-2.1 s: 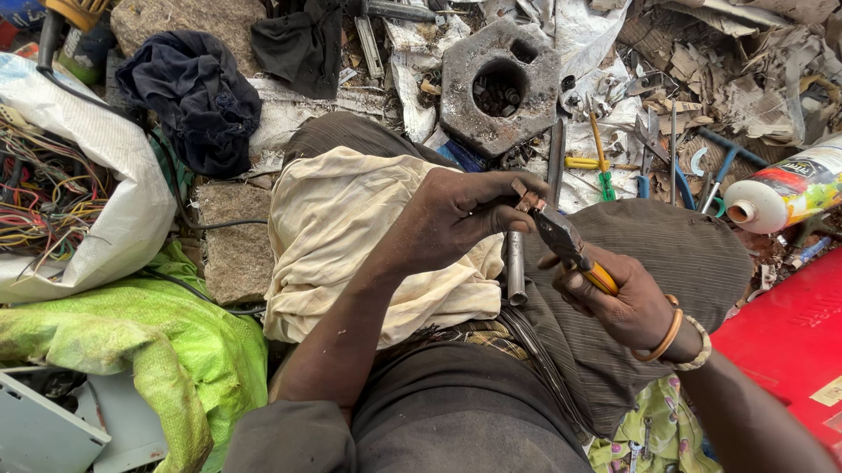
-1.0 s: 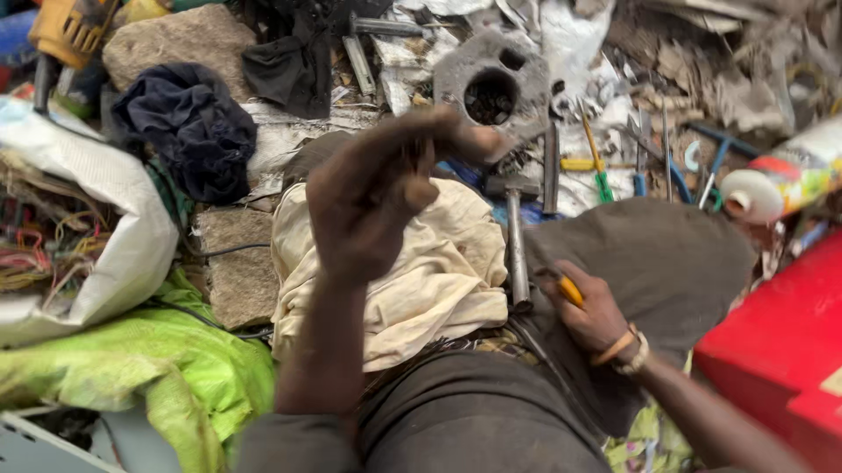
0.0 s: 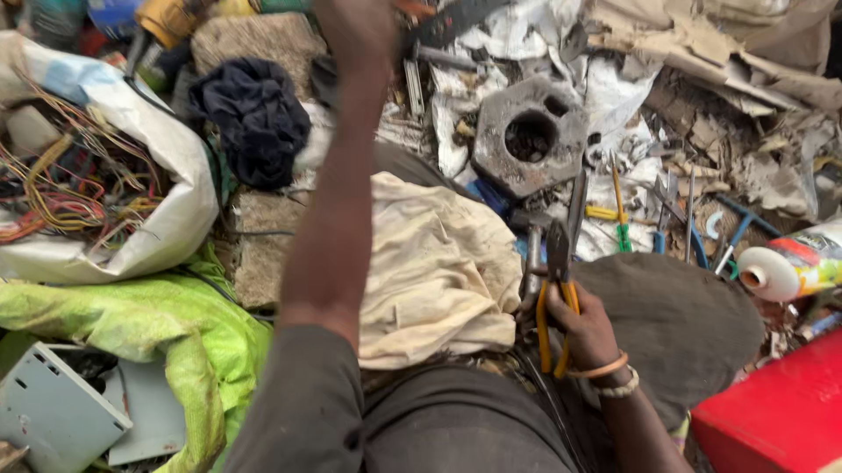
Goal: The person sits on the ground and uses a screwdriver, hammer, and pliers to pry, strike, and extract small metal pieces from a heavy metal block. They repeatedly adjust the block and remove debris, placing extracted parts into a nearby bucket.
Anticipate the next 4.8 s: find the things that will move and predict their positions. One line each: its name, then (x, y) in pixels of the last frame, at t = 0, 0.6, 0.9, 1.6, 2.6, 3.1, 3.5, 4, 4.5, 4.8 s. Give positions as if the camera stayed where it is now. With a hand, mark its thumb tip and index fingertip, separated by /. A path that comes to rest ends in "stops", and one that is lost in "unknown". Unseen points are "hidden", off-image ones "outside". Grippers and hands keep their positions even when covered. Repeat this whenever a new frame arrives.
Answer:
yellow-handled pliers: (558, 289) (657, 178) (687, 192) (707, 223) stops
yellow screwdriver with green handle: (620, 210) (620, 210) (620, 210) (620, 210) (620, 210) (620, 210) (621, 215) (715, 181) (712, 163) (673, 146)
small silver metal part: hidden hidden hidden hidden hidden hidden hidden hidden (630, 144) (598, 180)
left hand: outside (208, 292)/(182, 283) (261, 313)/(236, 302) (420, 347)/(412, 334) (476, 259)/(469, 251) (493, 200)/(499, 204) (553, 165)/(552, 168) (618, 133)/(642, 125) (630, 151)/(638, 142) (586, 177)/(606, 165)
right hand: (552, 295)/(533, 288) (642, 180)/(639, 185) (676, 176)/(674, 179) (630, 182)/(639, 168) (628, 191)/(637, 182) (596, 209)/(612, 208) (615, 235)/(627, 226) (678, 196)/(688, 191) (661, 186)/(659, 187) (617, 190)/(616, 189)

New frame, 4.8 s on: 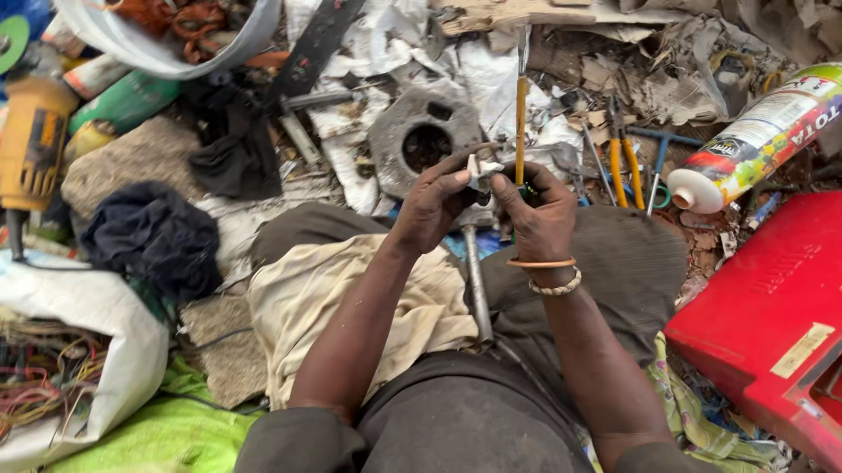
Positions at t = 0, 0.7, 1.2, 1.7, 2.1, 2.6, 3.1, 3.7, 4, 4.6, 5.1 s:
yellow screwdriver with green handle: (520, 131) (476, 162) (461, 203) (442, 229) (452, 237) (433, 230) (438, 214) (441, 214) stops
small silver metal part: (482, 171) (451, 200) (397, 185) (390, 171) (373, 169) (387, 169) stops
left hand: (466, 175)/(487, 150) (427, 222)/(443, 180) (380, 161)/(399, 170) (352, 153)/(384, 155) (338, 158)/(362, 159) (364, 151)/(379, 159) stops
right hand: (499, 178)/(503, 172) (459, 214)/(464, 193) (493, 261)/(493, 230) (469, 280)/(474, 258) (481, 279)/(486, 262) (456, 266)/(458, 248) (473, 250)/(470, 230) (473, 244)/(472, 225) stops

